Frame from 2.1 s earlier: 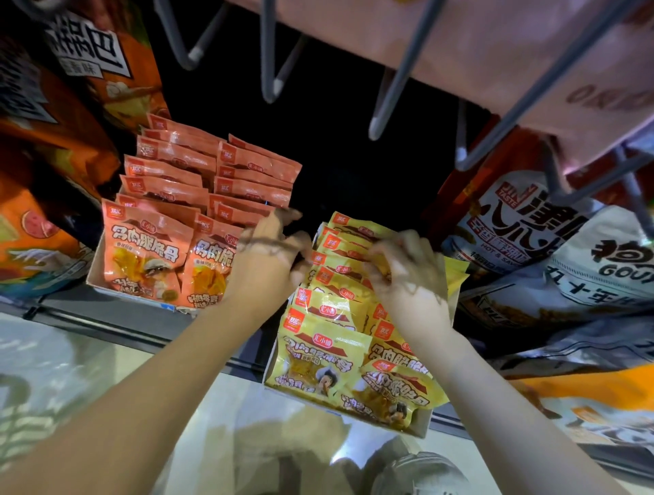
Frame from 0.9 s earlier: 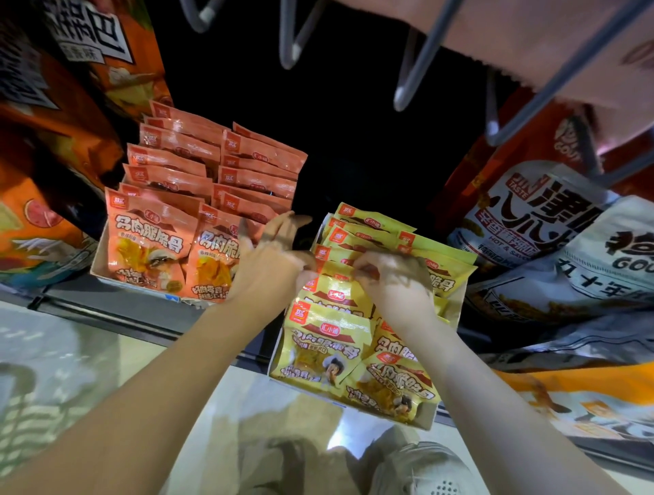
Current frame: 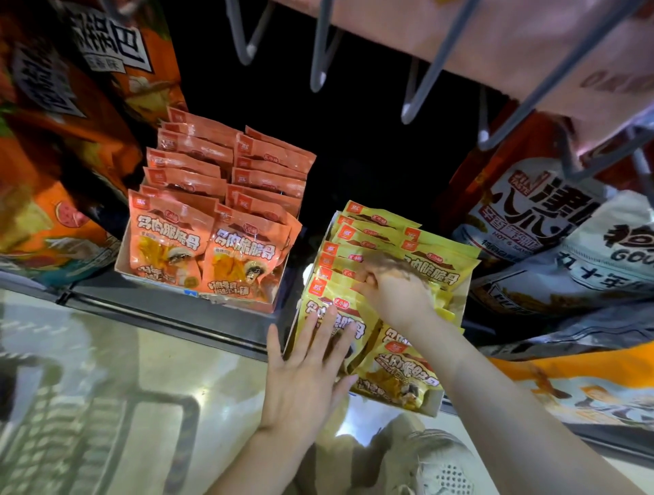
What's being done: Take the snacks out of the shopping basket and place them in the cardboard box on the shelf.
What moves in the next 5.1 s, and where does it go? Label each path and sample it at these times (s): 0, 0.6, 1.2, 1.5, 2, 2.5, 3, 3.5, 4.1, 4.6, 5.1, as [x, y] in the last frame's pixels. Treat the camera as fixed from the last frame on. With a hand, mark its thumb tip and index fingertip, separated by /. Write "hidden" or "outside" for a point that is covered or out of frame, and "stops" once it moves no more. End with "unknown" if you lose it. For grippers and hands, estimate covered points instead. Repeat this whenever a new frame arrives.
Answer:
left hand: [350, 357]/[339, 325] [360, 354]/[341, 329] [376, 316]/[385, 292] [406, 295]/[408, 273] [405, 308]/[403, 293] [405, 308]/[404, 297] [399, 286]/[396, 287] [401, 287]/[402, 279] [401, 282]/[400, 278] [397, 288]/[394, 282] [398, 289]/[394, 281]
right hand: [355, 277]/[356, 276] [372, 266]/[367, 261] [451, 279]/[444, 255] [424, 293]/[422, 261] [426, 294]/[413, 282] [438, 291]/[423, 273] [448, 270]/[442, 255] [444, 274]/[424, 258] [433, 272]/[426, 258] [436, 267]/[441, 252] [439, 252]/[443, 246]

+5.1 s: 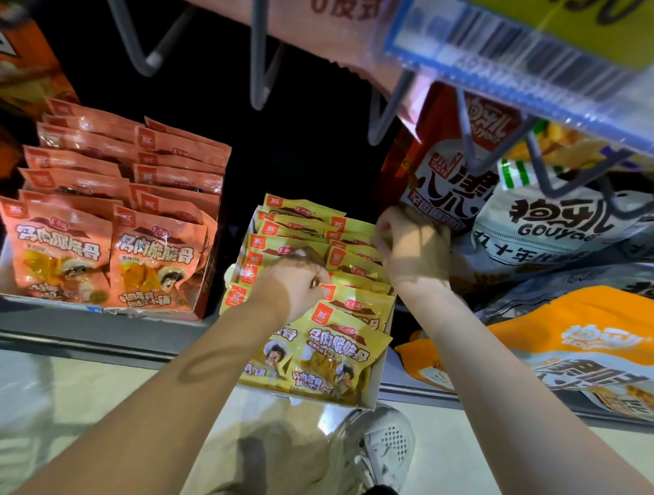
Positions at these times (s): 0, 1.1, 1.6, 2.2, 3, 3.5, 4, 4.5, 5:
cardboard box of yellow snack packets: [310, 301] [310, 301] [310, 301] [310, 301] [310, 301] [313, 305] [313, 304] [313, 291] [305, 248]
left hand: [329, 281]/[328, 274] [331, 279]/[330, 266] [283, 332]/[295, 309] [276, 392]/[310, 343] [303, 396]/[314, 340] [214, 459]/[249, 368] [229, 454]/[246, 378] [242, 446]/[261, 359] [233, 361]/[259, 300]
right hand: [371, 240]/[373, 234] [392, 251]/[401, 225] [366, 334]/[351, 311] [355, 307]/[359, 274] [348, 320]/[348, 279] [331, 463]/[335, 390] outside/[321, 404] [309, 490]/[319, 386] [323, 382]/[323, 319]

